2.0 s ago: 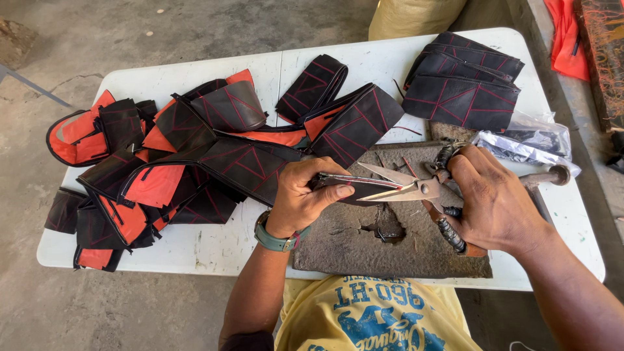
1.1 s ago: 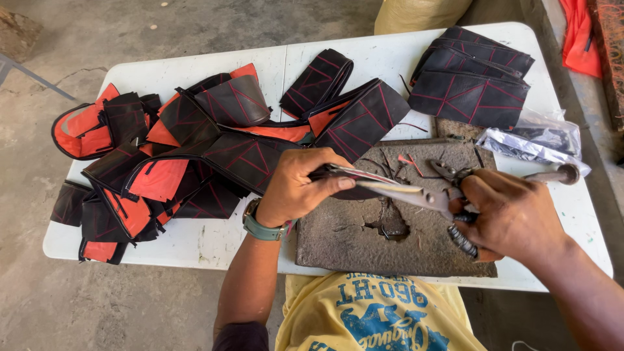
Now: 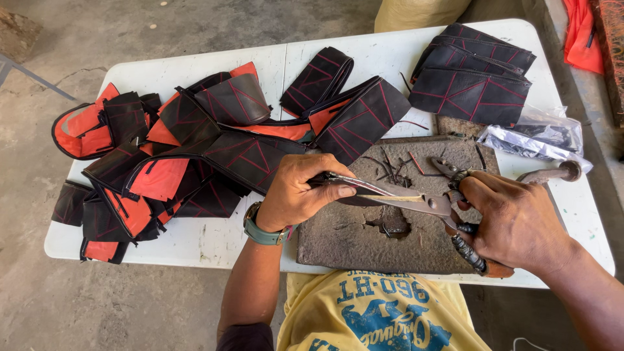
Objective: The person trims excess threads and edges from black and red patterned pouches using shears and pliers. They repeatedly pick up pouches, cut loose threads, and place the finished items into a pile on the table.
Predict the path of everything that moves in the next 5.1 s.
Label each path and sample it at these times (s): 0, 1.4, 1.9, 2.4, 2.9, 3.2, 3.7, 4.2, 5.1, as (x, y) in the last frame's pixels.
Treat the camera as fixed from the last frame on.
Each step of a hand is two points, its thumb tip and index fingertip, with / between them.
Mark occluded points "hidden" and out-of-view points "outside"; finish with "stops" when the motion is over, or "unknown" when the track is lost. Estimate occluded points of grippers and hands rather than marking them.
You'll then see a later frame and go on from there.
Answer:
large metal shears with wrapped handles: (441, 207) (424, 202) (421, 201) (456, 157) (477, 134) (494, 142) (448, 166) (471, 150) (469, 152)
black pouch with red stitching: (356, 193) (364, 210) (369, 218) (386, 201) (375, 141) (383, 131) (354, 154) (376, 189) (389, 199)
left hand: (353, 192)/(350, 180) (364, 205)/(358, 189) (373, 212)/(378, 192) (371, 201)/(382, 193) (387, 198)/(397, 198) (378, 195)/(390, 187) (347, 160)/(346, 136) (367, 195)/(366, 174) (379, 173)/(382, 167)
right hand: (457, 219)/(472, 199) (443, 213)/(457, 201) (439, 210)/(451, 193) (437, 173)/(435, 186) (428, 173)/(431, 161) (432, 184)/(437, 167) (398, 200)/(413, 186) (407, 182)/(425, 169) (405, 193)/(418, 175)

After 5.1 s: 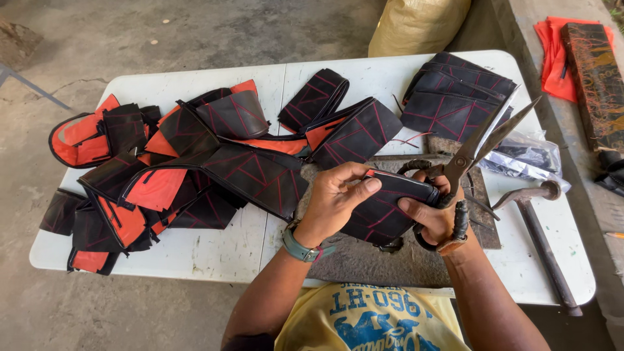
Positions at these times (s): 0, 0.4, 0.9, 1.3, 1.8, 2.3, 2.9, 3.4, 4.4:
large metal shears with wrapped handles: (458, 166) (460, 201) (431, 209) (438, 211) (435, 225) (430, 236) (426, 227) (426, 227) (399, 217)
black pouch with red stitching: (385, 208) (385, 211) (387, 213) (392, 215) (358, 200) (355, 198) (476, 96) (455, 110) (455, 110)
black zipper pouch panel with orange lining: (356, 133) (356, 133) (356, 133) (356, 133) (356, 133) (356, 133) (356, 133) (351, 123) (348, 146)
left hand: (377, 183)/(379, 178) (370, 197)/(374, 188) (378, 202)/(377, 192) (383, 201)/(379, 195) (324, 156)/(321, 153) (318, 162)/(315, 161) (319, 130)/(310, 120) (316, 148)/(305, 140) (293, 166)/(289, 159)
right hand: (400, 203)/(412, 186) (440, 211)/(455, 197) (443, 225)/(457, 200) (447, 221)/(464, 212) (444, 243)/(455, 224) (434, 252)/(446, 217) (519, 117)/(534, 107) (484, 163)/(491, 155) (405, 262)/(402, 246)

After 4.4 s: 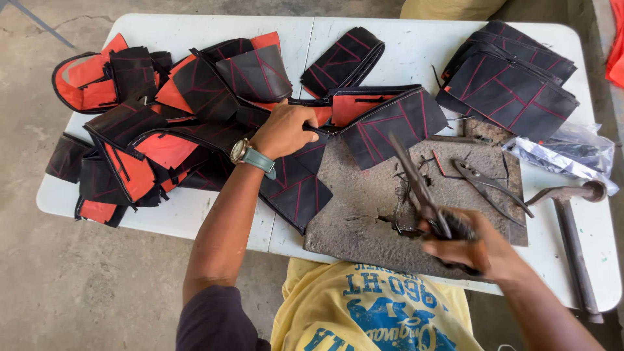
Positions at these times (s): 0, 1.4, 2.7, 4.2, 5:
large metal shears with wrapped handles: (429, 207) (466, 179) (466, 200) (405, 167) (454, 181)
black zipper pouch panel with orange lining: (390, 125) (402, 124) (347, 182) (338, 183) (363, 183)
left hand: (315, 137)/(311, 129) (371, 111)/(351, 109) (379, 148)/(366, 137) (352, 134)/(344, 132) (376, 146)/(376, 136)
right hand: (428, 253)/(426, 236) (453, 205)/(461, 205) (449, 224)/(463, 222) (409, 178)/(401, 193) (459, 203)/(482, 182)

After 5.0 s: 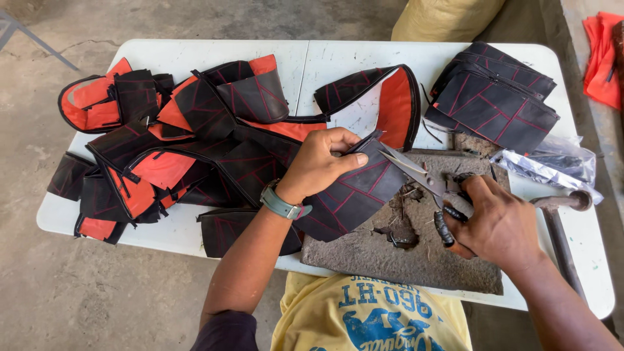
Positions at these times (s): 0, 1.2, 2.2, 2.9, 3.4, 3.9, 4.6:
large metal shears with wrapped handles: (437, 191) (570, 144) (414, 239) (466, 231) (455, 217) (495, 231) (495, 231)
black zipper pouch panel with orange lining: (346, 195) (374, 215) (346, 212) (400, 101) (395, 108) (439, 126) (393, 236)
left hand: (364, 159)/(364, 149) (392, 186)/(395, 170) (335, 165)/(352, 151) (352, 4)/(340, 9) (363, 4)/(353, 20) (453, 101)/(454, 92) (360, 159)/(336, 136)
right hand: (447, 212)/(467, 192) (440, 187)/(457, 167) (374, 260)/(366, 259) (441, 237)/(461, 217) (438, 235)/(457, 216) (528, 173)/(535, 163) (484, 141)/(486, 138)

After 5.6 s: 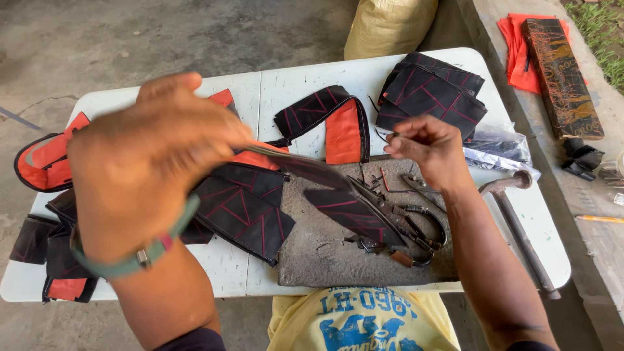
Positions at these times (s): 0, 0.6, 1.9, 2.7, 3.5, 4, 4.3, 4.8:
black zipper pouch panel with orange lining: (327, 185) (342, 141) (345, 183) (345, 189) (371, 250) (369, 256) (370, 263) (369, 267)
small metal zipper slider: (393, 136) (427, 148) (365, 190) (357, 190) (363, 190) (367, 190) (372, 199) (374, 205)
left hand: (233, 148)/(236, 134) (296, 164)/(294, 156) (362, 196)/(358, 193) (350, 189)/(347, 187) (272, 153)/(280, 159) (356, 192)/(361, 192) (365, 202)/(369, 200) (366, 209)/(367, 207)
right hand: (398, 140)/(401, 131) (436, 151)/(433, 142) (373, 196)/(368, 185) (364, 218)/(357, 186) (409, 178)/(405, 165) (387, 203)/(377, 182) (386, 215)/(367, 179) (384, 221)/(363, 187)

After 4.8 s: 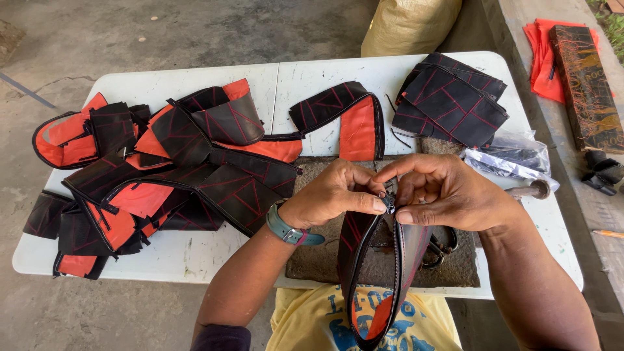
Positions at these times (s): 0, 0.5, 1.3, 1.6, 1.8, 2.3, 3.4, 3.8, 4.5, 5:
black zipper pouch panel with orange lining: (380, 265) (380, 270) (374, 266) (375, 269) (372, 264) (372, 256) (389, 247) (387, 251) stops
small metal zipper slider: (389, 203) (387, 207) (385, 206) (385, 210) (360, 163) (371, 173) (381, 186) (389, 195) stops
left hand: (380, 207)/(382, 205) (380, 211)/(382, 209) (375, 204)/(378, 205) (375, 207)/(379, 207) (358, 180)/(361, 182) (362, 178)/(367, 178) (374, 189)/(377, 188) (381, 197)/(382, 198) stops
right hand: (399, 220)/(379, 184) (397, 222)/(378, 191) (395, 215)/(389, 201) (396, 217)/(390, 203) (405, 203)/(399, 188) (395, 185)/(394, 156) (414, 204)/(414, 191) (399, 212)/(392, 180) (396, 216)/(383, 181) (399, 211)/(385, 190)

